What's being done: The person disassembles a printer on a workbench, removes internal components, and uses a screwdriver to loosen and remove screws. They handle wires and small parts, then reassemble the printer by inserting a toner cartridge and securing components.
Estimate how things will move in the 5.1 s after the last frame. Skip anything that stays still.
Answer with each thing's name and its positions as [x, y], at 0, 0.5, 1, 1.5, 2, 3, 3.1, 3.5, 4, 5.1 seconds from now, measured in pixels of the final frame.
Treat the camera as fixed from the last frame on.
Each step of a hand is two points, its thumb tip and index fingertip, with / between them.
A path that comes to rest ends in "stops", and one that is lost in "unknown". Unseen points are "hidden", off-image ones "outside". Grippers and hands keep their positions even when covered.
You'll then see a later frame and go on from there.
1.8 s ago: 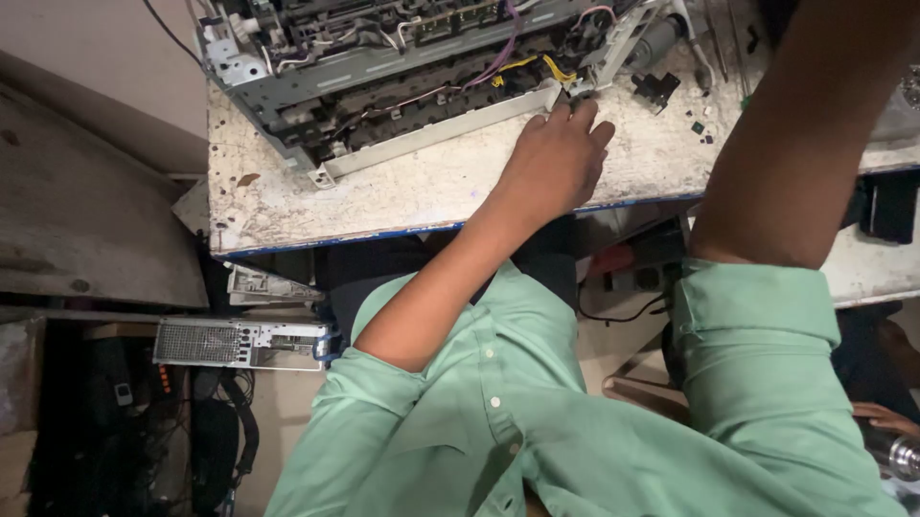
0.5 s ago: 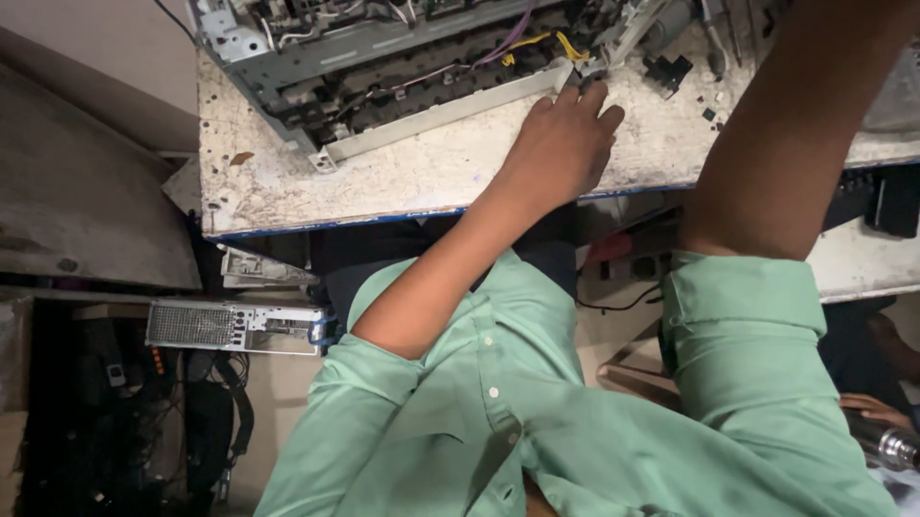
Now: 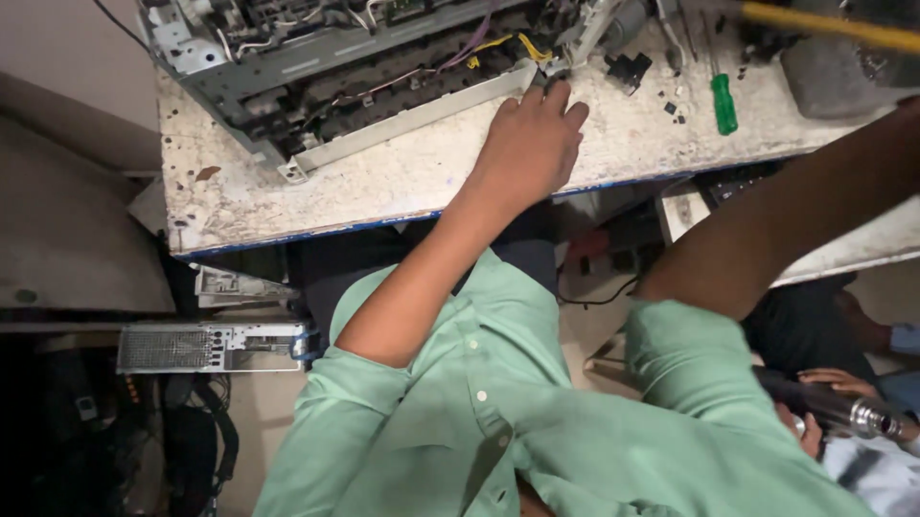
yellow-handled screwdriver: hidden hidden [802, 51] [696, 66] [707, 79] stops
white plastic bracket: [592, 29] [592, 29] [592, 29] [592, 29] [590, 41] [585, 60] [591, 65] [627, 70] [606, 81] [578, 61]
left hand: [574, 141]/[572, 119] [572, 144]/[571, 121] [570, 144]/[572, 119] [574, 142]/[574, 117] [565, 148]/[565, 125] [560, 146]/[561, 117] [557, 145]/[566, 109] [599, 120]/[571, 58] [595, 117]/[572, 62] [573, 132]/[561, 105]

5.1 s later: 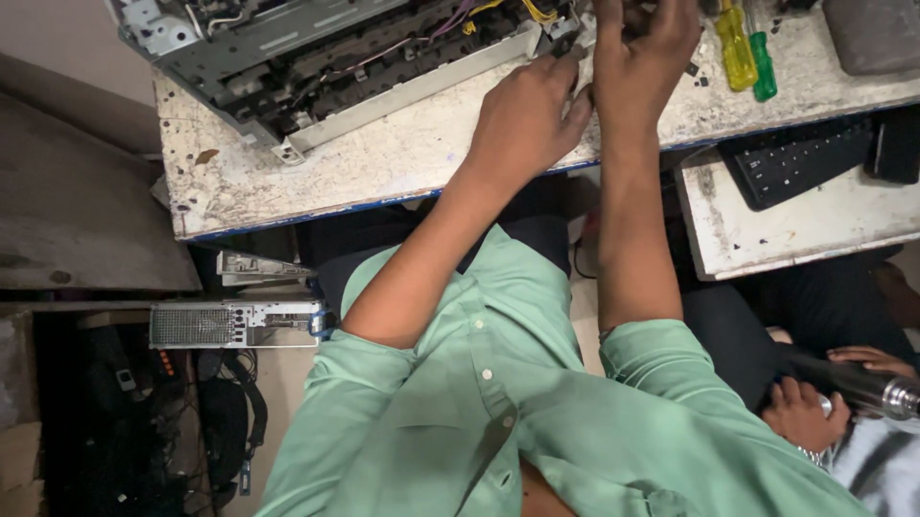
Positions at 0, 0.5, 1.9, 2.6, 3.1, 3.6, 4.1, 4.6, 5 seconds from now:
white plastic bracket: [589, 20] hidden [584, 24] [571, 19] [559, 14] stops
open printer chassis: [352, 32] [352, 32] [352, 32] [352, 32] [352, 32] [352, 32] [361, 86] [369, 80] [357, 78]
left hand: [584, 99]/[572, 70] [590, 95]/[571, 78] [592, 94]/[575, 74] [591, 94]/[569, 85] [591, 102]/[581, 88] [399, 167]/[386, 164] [342, 142]/[324, 111] [382, 146]/[341, 101] [444, 161]/[391, 97]

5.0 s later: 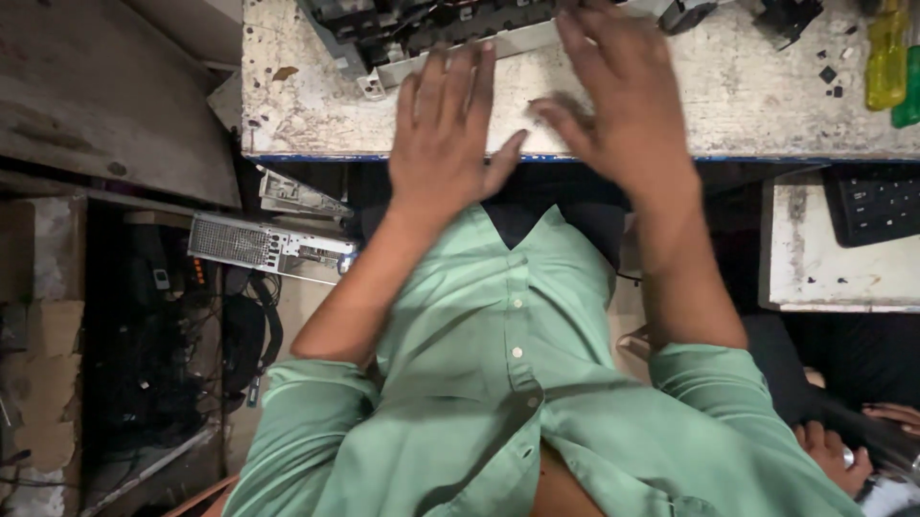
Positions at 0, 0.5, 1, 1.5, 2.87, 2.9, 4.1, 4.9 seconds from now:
open printer chassis: [474, 14] [482, 22] [488, 47] [510, 26] outside outside outside outside
left hand: [521, 126]/[484, 45] [537, 113]/[492, 23] [530, 110]/[495, 41] [521, 115]/[502, 59] [489, 137]/[456, 130] [484, 137]/[449, 128] [314, 23]/[296, 1] [355, 37]/outside
right hand: [544, 106]/[569, 27] [534, 97]/[574, 15] [545, 95]/[576, 37] [550, 102]/[577, 57] [569, 39]/[597, 11] [570, 36]/[600, 8] [572, 37]/[571, 20] [571, 42]/outside

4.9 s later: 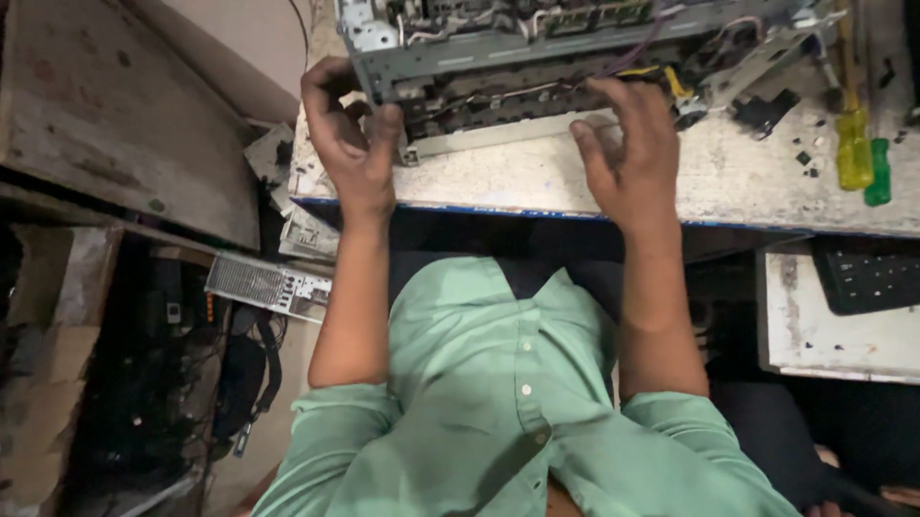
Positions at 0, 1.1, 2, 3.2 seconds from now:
open printer chassis: [539, 36] outside stops
left hand: [400, 111]/[352, 68] [384, 102]/[361, 89] [385, 117]/[357, 92] [377, 112]/[339, 82]
right hand: [578, 126]/[595, 86] [734, 285]/[599, 222] [710, 333]/[654, 332] [726, 211]/[735, 183]

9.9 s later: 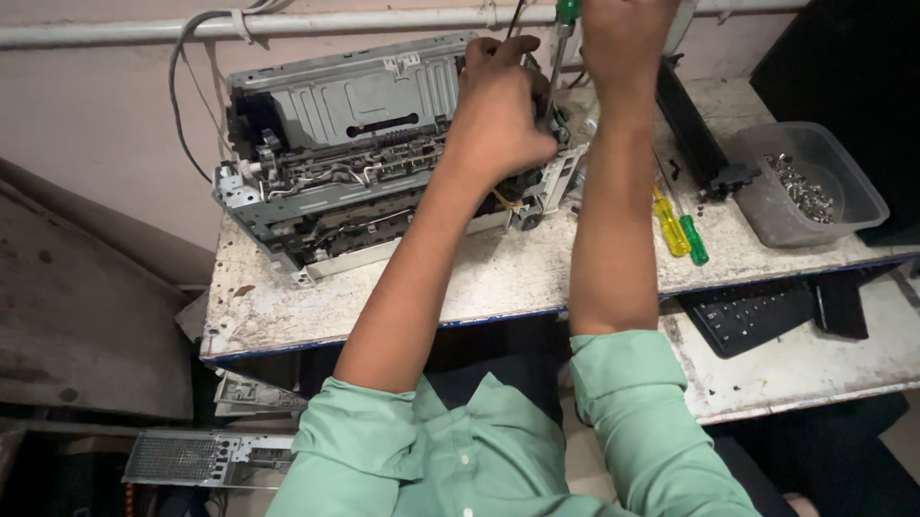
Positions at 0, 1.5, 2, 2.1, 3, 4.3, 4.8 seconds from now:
green-handled screwdriver with steel shaft: [565, 23] [716, 92] [745, 79] [758, 80] [643, 237] [606, 217] [601, 212]
left hand: [535, 135]/[541, 103] [604, 192]/[613, 173] [626, 223]/[632, 207] [615, 220]/[624, 199] [552, 168]/[526, 116] [547, 151]/[509, 73] [532, 161]/[475, 103]
right hand: outside [714, 71]/[758, 49] [733, 67]/[766, 43] [753, 66]/[793, 46] [679, 278]/[716, 284] [608, 231]/[599, 204] [607, 214]/[589, 207]

